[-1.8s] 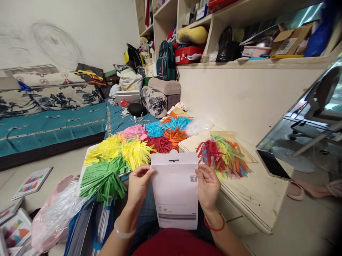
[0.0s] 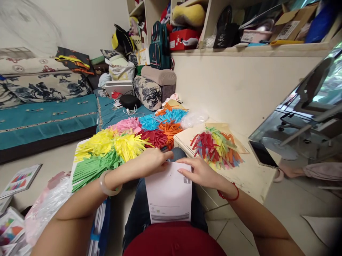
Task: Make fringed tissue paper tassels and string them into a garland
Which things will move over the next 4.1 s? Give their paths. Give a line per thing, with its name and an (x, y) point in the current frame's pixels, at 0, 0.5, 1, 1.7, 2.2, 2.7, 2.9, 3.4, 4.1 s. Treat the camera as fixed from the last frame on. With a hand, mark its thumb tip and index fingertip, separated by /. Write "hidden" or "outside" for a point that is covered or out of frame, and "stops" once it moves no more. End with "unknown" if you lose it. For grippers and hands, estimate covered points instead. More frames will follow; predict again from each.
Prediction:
white printed cardboard garland package: (169, 193) (168, 196) (169, 190) (174, 194) (177, 194) (177, 196) (177, 195) stops
left hand: (164, 163)/(170, 160) (171, 168)/(167, 175) (152, 167)/(157, 154) (172, 177)/(173, 168) (172, 186)/(178, 175) (172, 187)/(177, 177) (172, 186)/(177, 175) (171, 181)/(174, 172) (166, 165)/(169, 167)
right hand: (180, 170)/(173, 163) (179, 171)/(173, 168) (180, 165)/(177, 164) (180, 172)/(177, 170) (183, 178)/(178, 178) (183, 180)/(178, 179) (181, 179)/(178, 179) (174, 173)/(184, 176) (178, 168)/(189, 173)

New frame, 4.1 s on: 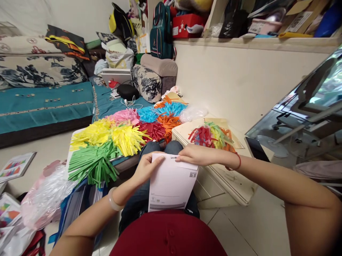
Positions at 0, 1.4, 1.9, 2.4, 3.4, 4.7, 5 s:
white printed cardboard garland package: (172, 183) (172, 186) (172, 178) (169, 182) (165, 188) stops
tan sticker backing sheet: (222, 128) (222, 128) hidden hidden (193, 172) (190, 166) (194, 169)
left hand: (165, 156)/(167, 158) (175, 158)/(165, 165) (172, 156)/(179, 154) (169, 159)/(164, 166) (161, 167)/(162, 173) (157, 171)/(159, 175) (158, 169)/(160, 173)
right hand: (176, 159)/(187, 165) (200, 140)/(200, 144) unknown

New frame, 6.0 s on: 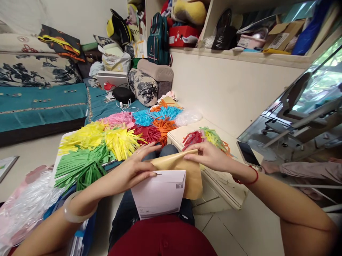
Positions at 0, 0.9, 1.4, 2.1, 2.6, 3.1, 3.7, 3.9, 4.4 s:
white printed cardboard garland package: (159, 193) (162, 194) (162, 193) (162, 191) (162, 192) (161, 189) (158, 186) stops
tan sticker backing sheet: (185, 169) (179, 168) (180, 168) (180, 164) (181, 165) (177, 156) (170, 148) (170, 148) (161, 141)
left hand: (154, 173)/(157, 176) (159, 173)/(162, 179) (160, 173)/(160, 178) (163, 166)/(161, 173) (164, 168)/(161, 175) (163, 162)/(161, 167) (159, 158)/(160, 159) (160, 157)/(160, 160) (161, 154)/(157, 161)
right hand: (183, 157)/(183, 158) (183, 164)/(179, 160) (183, 161)/(180, 163) (185, 158)/(180, 158) (187, 159)/(182, 161) (189, 166)/(189, 166) (162, 164)/(162, 155) (162, 163)/(161, 156) (158, 161)/(169, 144)

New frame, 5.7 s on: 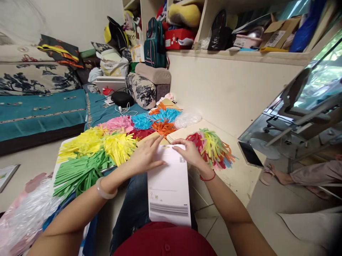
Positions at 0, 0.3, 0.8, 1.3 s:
white printed cardboard garland package: (168, 185) (157, 174) (155, 187) (157, 191)
multicolored tissue tassel garland: (210, 148) (210, 148) (205, 154) hidden
left hand: (164, 156)/(163, 140) (138, 155)/(134, 158) (133, 181)/(134, 184) (133, 184)/(132, 178)
right hand: (172, 147)/(171, 143) (170, 160)/(170, 145) (189, 143)/(199, 132) unknown

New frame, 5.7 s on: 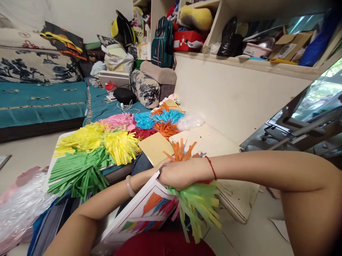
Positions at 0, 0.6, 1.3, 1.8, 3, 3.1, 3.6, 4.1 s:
multicolored tissue tassel garland: hidden hidden (199, 201) (202, 208) (192, 199) (191, 198) hidden hidden

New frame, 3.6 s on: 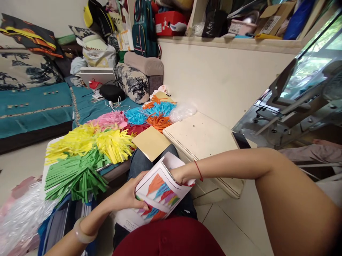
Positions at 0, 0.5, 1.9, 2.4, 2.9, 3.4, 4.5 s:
white printed cardboard garland package: (154, 195) (155, 195) (158, 180) (162, 181) (146, 161) (155, 164) (163, 181)
left hand: (149, 208)/(154, 173) (145, 212)/(151, 174) (154, 181)/(150, 172) (158, 185)/(154, 177) (137, 157)/(136, 154) (148, 164)/(140, 154) (144, 156)/(146, 157)
right hand: (160, 204)/(158, 204) (164, 189)/(158, 191) (172, 159)/(176, 142) (147, 160)/(163, 169) (159, 121)/(158, 121) (170, 150)/(174, 131) (174, 153)/(171, 148)

